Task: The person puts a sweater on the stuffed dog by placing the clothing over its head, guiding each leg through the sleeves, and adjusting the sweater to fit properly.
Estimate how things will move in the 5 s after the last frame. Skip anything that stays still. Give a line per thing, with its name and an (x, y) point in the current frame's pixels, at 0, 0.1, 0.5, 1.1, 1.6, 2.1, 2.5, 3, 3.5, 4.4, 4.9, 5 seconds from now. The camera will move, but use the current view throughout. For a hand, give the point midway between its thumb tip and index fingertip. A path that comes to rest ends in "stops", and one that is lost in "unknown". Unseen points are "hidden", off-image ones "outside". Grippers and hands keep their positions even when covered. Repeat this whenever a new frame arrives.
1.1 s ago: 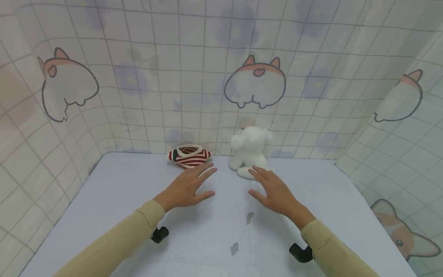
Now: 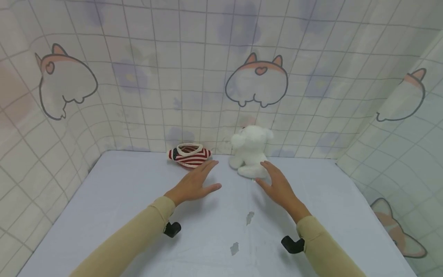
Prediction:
white stuffed dog: (251, 151) (251, 151) (251, 151) (251, 151) (251, 151) (250, 150) (249, 151) (246, 155) (241, 157) (234, 156) (232, 151) (232, 151)
right hand: (257, 169) (258, 169) (259, 168) (259, 164) (258, 162) (255, 161) (255, 161) (251, 165) (245, 167) (236, 166) (236, 160) (235, 158)

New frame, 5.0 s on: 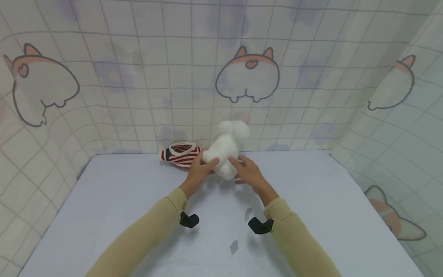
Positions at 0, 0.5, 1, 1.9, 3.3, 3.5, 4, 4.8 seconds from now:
white stuffed dog: (226, 149) (232, 149) (234, 149) (232, 156) (229, 156) stops
red and white striped sweater: (182, 155) (182, 155) (182, 155) (182, 155) (184, 154) (184, 155) (185, 159) (192, 179)
left hand: (215, 153) (219, 153) (220, 158) (222, 164) (197, 156) (193, 154) (190, 157) (195, 179)
right hand: (229, 156) (233, 155) (235, 159) (237, 167) (236, 182) (233, 185) (226, 187) (211, 181)

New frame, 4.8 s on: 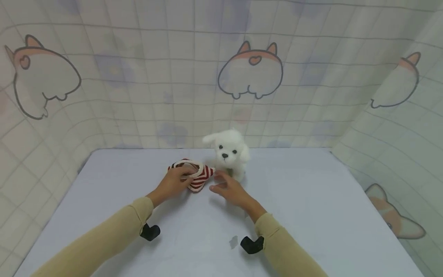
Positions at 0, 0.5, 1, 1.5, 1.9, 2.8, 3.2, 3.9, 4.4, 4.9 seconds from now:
red and white striped sweater: (193, 175) (196, 184) (194, 186) (193, 186) (193, 186) (204, 186) (217, 177) (226, 162) (227, 159) (229, 158)
left hand: (196, 175) (199, 183) (188, 171) (184, 169) (187, 171) (204, 171) (212, 167) (215, 155) (218, 145) (224, 148)
right hand: (212, 177) (210, 173) (205, 173) (203, 173) (200, 174) (207, 182) (225, 180) (241, 166) (240, 152) (239, 150)

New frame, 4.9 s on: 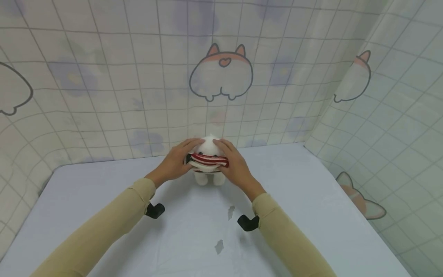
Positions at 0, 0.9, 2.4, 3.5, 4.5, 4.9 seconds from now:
white stuffed dog: (209, 155) (209, 170) (203, 168) (202, 164) (204, 164) (202, 160)
red and white striped sweater: (207, 162) (209, 163) (203, 159) (202, 159) (203, 170) (202, 165)
left hand: (201, 151) (201, 164) (197, 159) (192, 153) (193, 155) (191, 157)
right hand: (216, 152) (220, 161) (213, 157) (210, 148) (216, 156) (215, 153)

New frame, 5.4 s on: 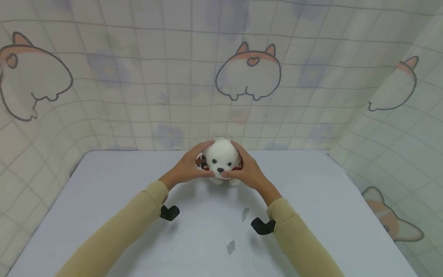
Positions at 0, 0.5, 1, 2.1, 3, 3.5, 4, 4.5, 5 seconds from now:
white stuffed dog: (222, 160) (221, 161) (221, 159) (222, 160) (218, 159) (217, 160) (226, 158) (230, 162) (230, 168)
red and white striped sweater: (219, 167) (220, 169) (220, 169) (221, 171) (212, 168) (212, 167) (218, 163) (225, 166) (229, 169)
left hand: (215, 157) (214, 159) (213, 157) (218, 155) (204, 158) (201, 160) (210, 159) (217, 162) (218, 163)
right hand: (226, 156) (226, 161) (228, 163) (227, 160) (216, 146) (216, 144) (232, 138) (245, 145) (252, 150)

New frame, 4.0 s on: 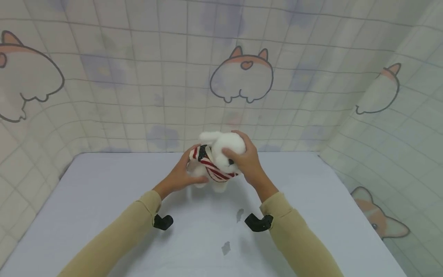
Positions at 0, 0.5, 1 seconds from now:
white stuffed dog: (220, 159) (224, 164) (224, 170)
red and white striped sweater: (213, 165) (219, 167) (224, 170)
left hand: (204, 161) (211, 163) (213, 164)
right hand: (226, 140) (239, 146) (246, 151)

